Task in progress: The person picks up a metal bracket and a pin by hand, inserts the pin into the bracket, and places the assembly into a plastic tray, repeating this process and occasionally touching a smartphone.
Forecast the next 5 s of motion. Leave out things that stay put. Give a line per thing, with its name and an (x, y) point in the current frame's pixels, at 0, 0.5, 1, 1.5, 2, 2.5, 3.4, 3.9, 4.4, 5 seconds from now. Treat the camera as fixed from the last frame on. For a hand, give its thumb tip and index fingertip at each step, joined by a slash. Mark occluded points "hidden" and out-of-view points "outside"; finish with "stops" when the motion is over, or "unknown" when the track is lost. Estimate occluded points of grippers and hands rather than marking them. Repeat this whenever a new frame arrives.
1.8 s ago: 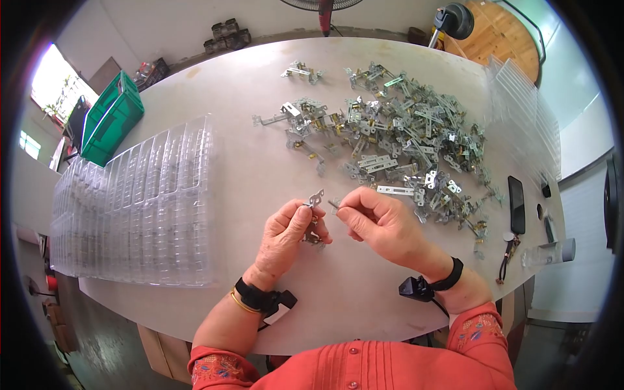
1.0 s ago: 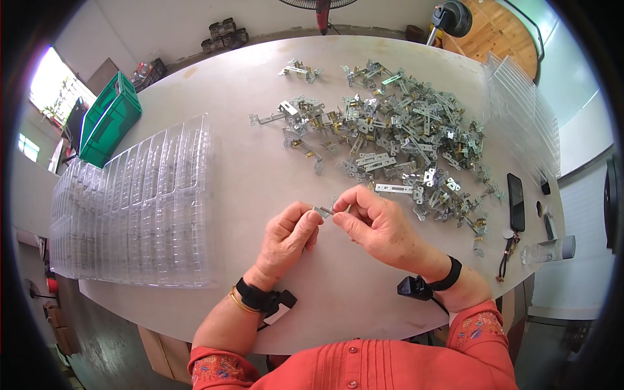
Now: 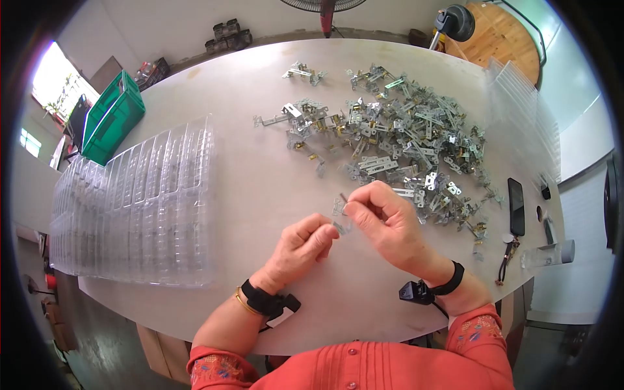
thin metal pin: (344, 199) (335, 206) (337, 209) (330, 213) (336, 204) (338, 204) (338, 207) (332, 221) (335, 222) (324, 275)
silver metal bracket: (336, 228) (310, 225) (315, 223) (328, 233) (336, 236) (336, 220) (326, 203) (335, 206) (313, 192) (302, 202)
left hand: (331, 227)/(333, 237) (303, 204)/(318, 221) (310, 211)/(320, 226) (327, 227)/(329, 235) (339, 241)/(333, 238) (325, 224)/(333, 219) (325, 221)/(329, 209) (330, 228)/(323, 212) (315, 213)/(313, 208) (304, 208)/(303, 212)
right hand: (351, 210)/(352, 211) (346, 213)/(347, 217) (349, 215)/(352, 215) (350, 219)/(341, 220) (344, 214)/(341, 212) (348, 210)/(346, 212) (352, 213)/(353, 208) (344, 224)/(349, 220) (345, 227)/(350, 226) (334, 273)/(333, 277)

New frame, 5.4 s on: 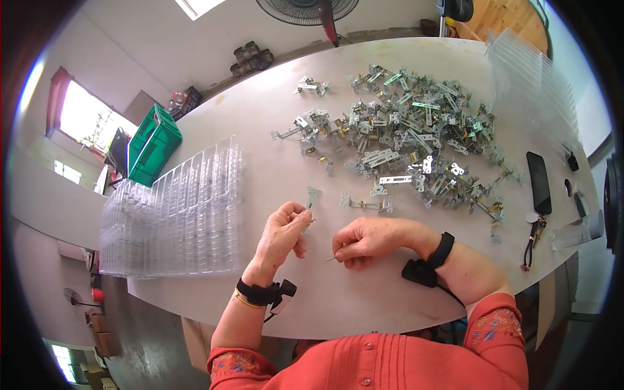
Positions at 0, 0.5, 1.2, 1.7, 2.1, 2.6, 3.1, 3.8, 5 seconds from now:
thin metal pin: (331, 259) (331, 259) (333, 258) (334, 256) (336, 254) (337, 253) (336, 256) (336, 260) (360, 226)
silver metal bracket: (311, 206) (305, 205) (168, 209) (134, 214) (143, 208) (147, 203) (147, 204) hidden hidden
left hand: (308, 211)/(308, 218) (304, 212)/(295, 210) (168, 223)/(166, 221) (134, 216)/(134, 221) (146, 212)/(145, 215) (149, 208)/(149, 212) (146, 207)/(149, 208) (210, 218)/(210, 213) (324, 222)/(331, 222)

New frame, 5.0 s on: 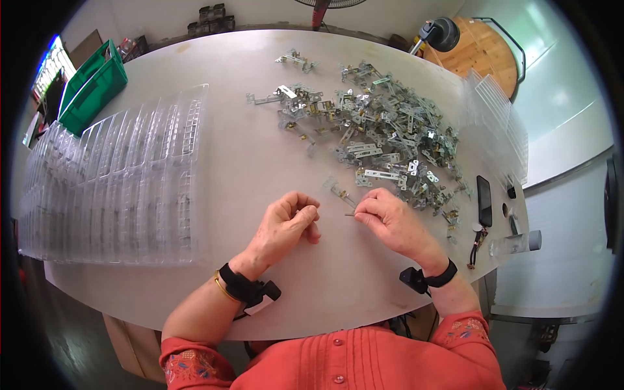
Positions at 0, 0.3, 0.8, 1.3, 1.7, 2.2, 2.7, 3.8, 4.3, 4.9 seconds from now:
thin metal pin: (350, 215) (336, 206) (309, 216) (303, 164) (303, 166) (303, 170) (301, 177) (305, 168) (306, 173) (306, 181)
silver metal bracket: (342, 195) (324, 193) (302, 195) (295, 202) (291, 201) (292, 202) (298, 203) (290, 198) (295, 202) (306, 207)
left hand: (314, 207)/(317, 207) (302, 195)/(302, 190) (289, 185)/(299, 183) (287, 183)/(296, 188) (284, 178)/(292, 185) (285, 181)/(292, 183) (296, 189)/(298, 190) (279, 179)/(288, 180) (288, 185)/(293, 186) (305, 198)/(304, 199)
right hand: (362, 216)/(361, 213) (345, 211)/(341, 212) (323, 217)/(316, 219) (318, 171)/(318, 170) (319, 168)/(319, 164) (320, 172)/(320, 170) (318, 180)/(315, 172) (321, 170)/(323, 169) (320, 174)/(323, 173) (319, 177)/(314, 180)

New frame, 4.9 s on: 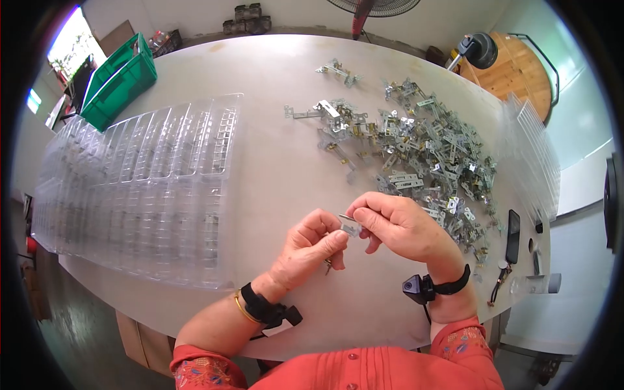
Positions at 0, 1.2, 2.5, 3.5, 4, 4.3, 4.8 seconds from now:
thin metal pin: (346, 217) (355, 252) hidden (345, 215) hidden hidden hidden
silver metal bracket: (341, 239) (338, 263) (332, 225) (330, 227) (341, 228) (345, 233) (344, 234)
left hand: (343, 235)/(341, 234) (347, 242)/(348, 248) (332, 219)/(346, 223) (329, 216)/(341, 227) (340, 228)/(341, 236) (345, 233)/(343, 239) (350, 239)/(343, 242)
right hand: (361, 215)/(354, 217) (365, 261)/(366, 256) (362, 225)/(360, 219) (359, 220)/(357, 208) (361, 230)/(354, 219) (358, 237)/(350, 230) (359, 238)/(359, 230)

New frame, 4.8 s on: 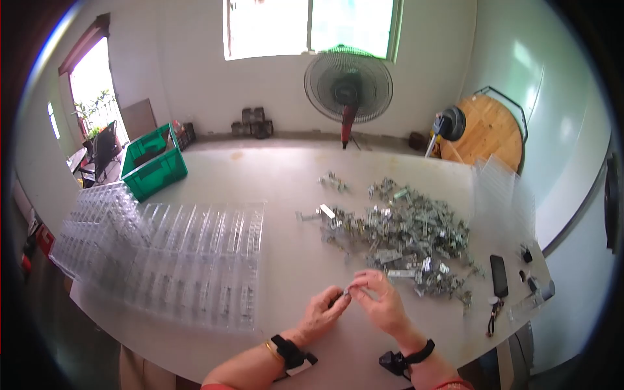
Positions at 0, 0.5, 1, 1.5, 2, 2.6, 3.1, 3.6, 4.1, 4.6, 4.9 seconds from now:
thin metal pin: hidden (365, 273) (351, 281) (351, 283) (350, 288) (353, 285) (369, 273) (359, 281) (357, 286) (355, 287) (357, 282)
silver metal bracket: (343, 294) (336, 290) (335, 291) (343, 292) (346, 299) (341, 295) (355, 288) (347, 283) (349, 286) (341, 283) (342, 284)
left hand: (348, 296)/(344, 301) (338, 287)/(339, 297) (334, 283)/(336, 294) (343, 291)/(342, 301) (353, 302)/(348, 305) (347, 297)/(343, 297) (346, 297)/(349, 295) (345, 295)/(342, 284) (347, 300)/(343, 286) (343, 292)/(339, 286) (344, 289)/(339, 290)
right hand: (353, 292)/(353, 287) (370, 279)/(366, 273) (359, 287)/(358, 286) (360, 288)/(359, 286) (360, 290)/(352, 291) (358, 287)/(355, 288) (373, 277)/(370, 277) (366, 287)/(366, 285) (364, 290)/(364, 287) stops

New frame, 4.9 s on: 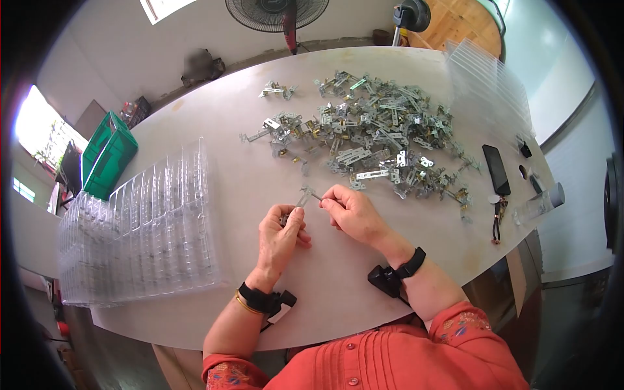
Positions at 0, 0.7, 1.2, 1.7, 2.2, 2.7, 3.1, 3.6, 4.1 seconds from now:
silver metal bracket: (299, 204) (300, 207) (297, 205) (209, 215) (111, 276) (117, 263) (120, 262) (119, 262) hidden
left hand: (301, 209)/(299, 211) (302, 218)/(291, 223) (299, 218)/(286, 221) (211, 238)/(203, 241) (109, 272)/(108, 277) (119, 267)/(115, 272) (120, 268)/(116, 271) (122, 268)/(117, 274) (164, 237)/(159, 242)

